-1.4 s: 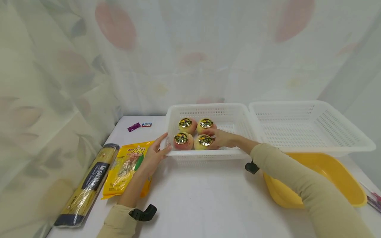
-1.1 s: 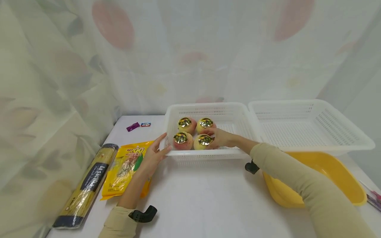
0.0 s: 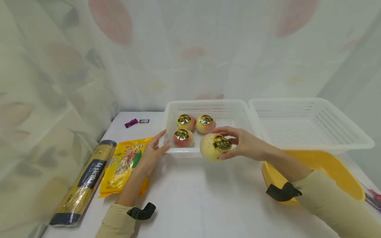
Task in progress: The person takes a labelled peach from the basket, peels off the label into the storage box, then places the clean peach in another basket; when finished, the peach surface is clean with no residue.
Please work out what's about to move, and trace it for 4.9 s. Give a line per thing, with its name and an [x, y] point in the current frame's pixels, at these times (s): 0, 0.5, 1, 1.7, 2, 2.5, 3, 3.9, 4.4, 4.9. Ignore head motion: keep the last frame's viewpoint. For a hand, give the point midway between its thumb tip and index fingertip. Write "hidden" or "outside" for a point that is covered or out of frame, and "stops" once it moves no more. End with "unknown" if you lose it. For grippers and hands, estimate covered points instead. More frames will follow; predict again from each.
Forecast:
yellow-pink peach: [214, 147] [215, 182] stops
black and gold label: [221, 143] [219, 178] [219, 179] [219, 177] [219, 177] [218, 177] [218, 177] [218, 177] [218, 177] [225, 168]
left hand: [162, 137] [163, 137] [155, 132] [199, 158] [211, 175] [211, 179] stops
right hand: [212, 146] [210, 180] [211, 181] [211, 180] [211, 180] [215, 173] [225, 167] [224, 173] [219, 177] [226, 167]

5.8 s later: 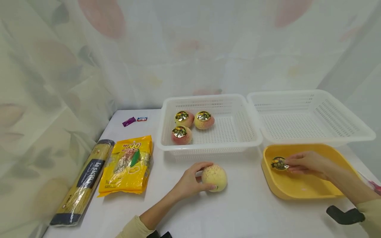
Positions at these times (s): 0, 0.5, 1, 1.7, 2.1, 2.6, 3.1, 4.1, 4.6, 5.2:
yellow-pink peach: [214, 178] [215, 179] [214, 179] [215, 178] [215, 179] [214, 178] [215, 179] [214, 179] [215, 179] [249, 119]
left hand: [210, 176] [210, 176] [210, 176] [211, 176] [211, 176] [211, 177] [198, 161] [159, 136] stops
right hand: [282, 164] [277, 166] [278, 167] [268, 156] [233, 166] [212, 172] [210, 172] [209, 173] [211, 172] [247, 114]

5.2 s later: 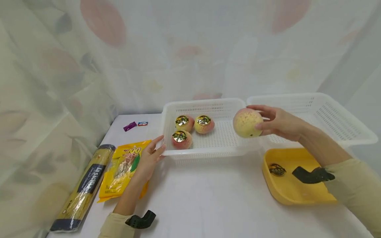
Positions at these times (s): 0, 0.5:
yellow-pink peach: [248, 123] [265, 96]
right hand: [246, 118] [264, 91]

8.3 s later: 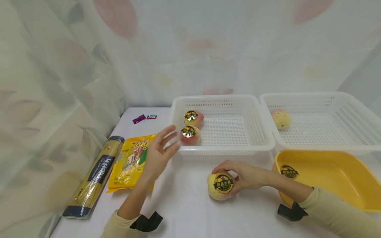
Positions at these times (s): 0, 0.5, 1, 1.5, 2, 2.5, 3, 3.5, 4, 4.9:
black and gold label: [223, 182] [224, 183] [224, 182] [223, 182] [224, 182] [229, 176] [284, 167] [296, 189] stops
left hand: [173, 135] [213, 171] [217, 182] stops
right hand: [217, 185] [217, 185] [218, 183] [231, 171] [225, 179] [232, 174] [288, 168] [298, 191] [299, 190] [268, 172]

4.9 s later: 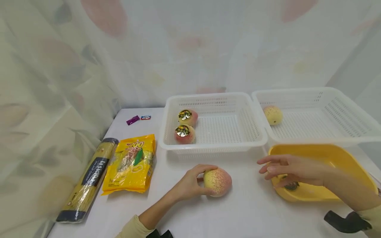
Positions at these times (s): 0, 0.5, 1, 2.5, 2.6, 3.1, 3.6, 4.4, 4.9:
yellow-pink peach: [218, 182] [218, 183] [217, 183] [217, 182] [219, 181] [256, 128] [282, 117] [281, 130] [281, 130]
left hand: [213, 181] [213, 181] [213, 181] [162, 136] stops
right hand: [261, 167] [221, 174] [214, 176] [214, 176] [215, 173] [256, 123] [283, 114] [276, 127] [279, 126]

